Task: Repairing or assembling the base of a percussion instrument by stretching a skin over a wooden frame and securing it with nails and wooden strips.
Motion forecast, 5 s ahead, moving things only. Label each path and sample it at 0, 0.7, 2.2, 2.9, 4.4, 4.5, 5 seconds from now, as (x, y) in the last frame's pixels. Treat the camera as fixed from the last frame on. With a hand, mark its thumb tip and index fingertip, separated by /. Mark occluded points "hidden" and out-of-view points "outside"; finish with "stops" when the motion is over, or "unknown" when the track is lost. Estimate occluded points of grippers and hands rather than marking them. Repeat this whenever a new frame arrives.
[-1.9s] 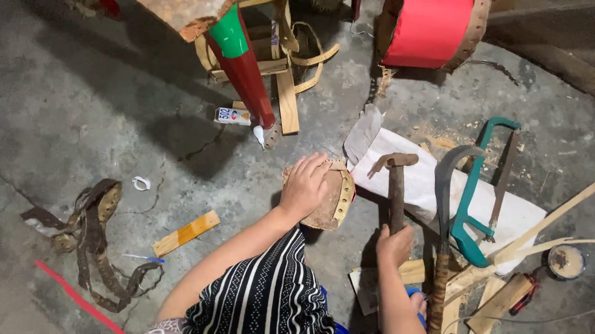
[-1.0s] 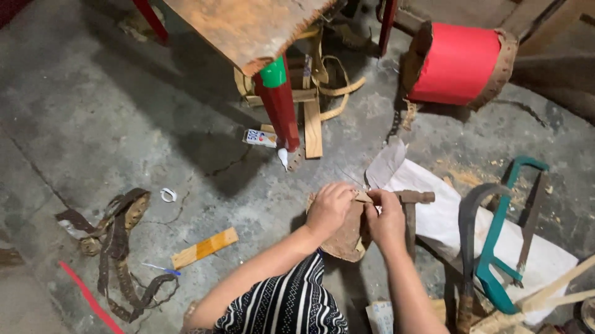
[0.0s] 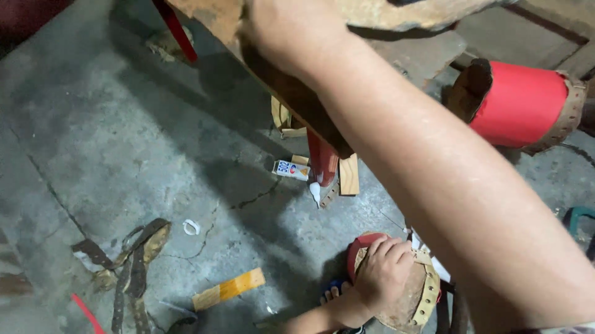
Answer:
small red-handled pliers: (436, 155) (556, 300) (444, 260) (440, 251) (443, 257) stops
left hand: (410, 262)/(412, 254) (420, 258)/(421, 254) (422, 254)/(423, 254) (426, 255)/(424, 254) (427, 259)/(426, 257) stops
right hand: (232, 32)/outside (539, 306)/(543, 297) (446, 255)/(430, 267) (440, 245)/(434, 265) (444, 255)/(439, 268) stops

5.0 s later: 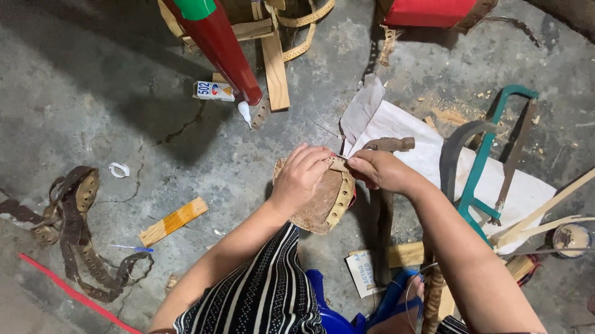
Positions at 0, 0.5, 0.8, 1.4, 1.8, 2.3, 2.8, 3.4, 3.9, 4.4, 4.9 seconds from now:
small red-handled pliers: (349, 161) (347, 165) (357, 162) (408, 207) (424, 185) (420, 191) (401, 211) stops
right hand: (351, 160)/(353, 172) (352, 163)/(347, 168) (364, 164)/(357, 160) (407, 196)/(415, 193) (416, 180)/(427, 179) (419, 197)/(439, 191) (334, 162)/(336, 161) (334, 157)/(342, 159) (335, 164)/(341, 157) (335, 163)/(338, 159) (336, 158)/(340, 157)

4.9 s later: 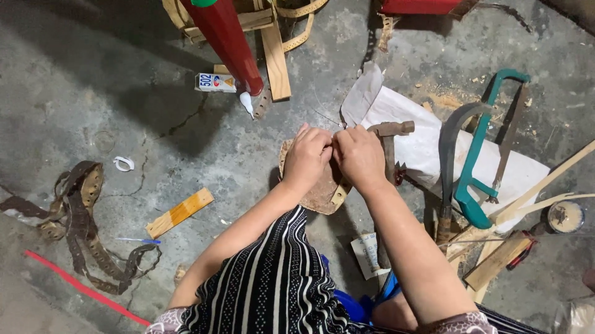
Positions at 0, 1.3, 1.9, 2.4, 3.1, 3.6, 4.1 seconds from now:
claw hammer with wooden handle: (390, 165) (395, 171) (381, 192) (371, 188) stops
right hand: (336, 144)/(339, 143) (379, 194)/(387, 192) (368, 207)/(371, 196) (365, 205)/(377, 189) (362, 210)/(379, 193) (363, 217)/(383, 194) (361, 215)/(380, 200)

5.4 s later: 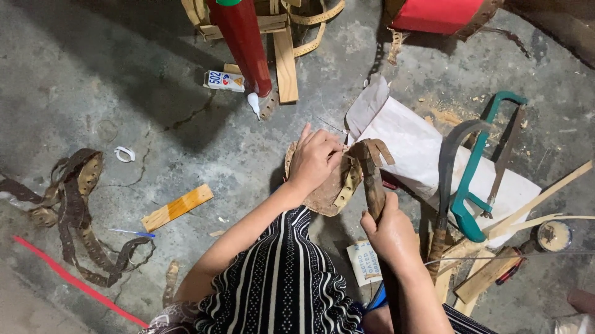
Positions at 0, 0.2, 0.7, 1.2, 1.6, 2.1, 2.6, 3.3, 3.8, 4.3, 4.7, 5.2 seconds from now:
claw hammer with wooden handle: (374, 193) (376, 195) (370, 191) (379, 190) (376, 191) (371, 186) (367, 188) (379, 190) (390, 197) (375, 193) (375, 192) (370, 188)
right hand: (364, 214)/(382, 204) (364, 214)/(381, 203) (358, 212)/(375, 201) (366, 209)/(382, 198) (364, 212)/(381, 200) (357, 207)/(375, 193) (356, 209)/(374, 194) (367, 217)/(387, 193) (375, 221)/(394, 199) (365, 217)/(382, 200) (365, 216)/(383, 199) (356, 209)/(375, 196)

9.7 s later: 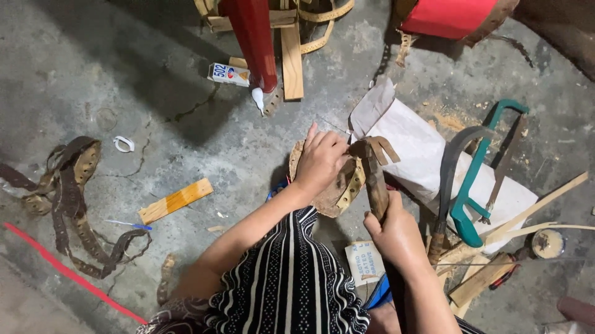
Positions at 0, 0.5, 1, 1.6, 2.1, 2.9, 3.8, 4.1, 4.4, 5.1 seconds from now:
claw hammer with wooden handle: (377, 191) (376, 190) (376, 193) (374, 197) (375, 195) (399, 189) stops
small red drum with hide head: (328, 179) (328, 179) (328, 179) (328, 179) (328, 179) (328, 179) (325, 175) (327, 155) (321, 142) (322, 156)
left hand: (349, 155)/(343, 154) (347, 153)/(345, 149) (341, 152)/(346, 148) (341, 153)/(345, 149) (341, 154)/(343, 151) (349, 159)/(344, 147) (287, 155)/(291, 153) (293, 160)/(289, 144) (300, 171)/(289, 145) (305, 187)/(290, 160)
right hand: (366, 214)/(383, 202) (368, 216)/(386, 196) (367, 215)/(384, 201) (361, 216)/(380, 207) (361, 212)/(380, 206) (387, 198)/(408, 192) (376, 160)/(356, 161) (381, 158)/(358, 152) (360, 159)/(358, 156) (351, 175)/(354, 147)

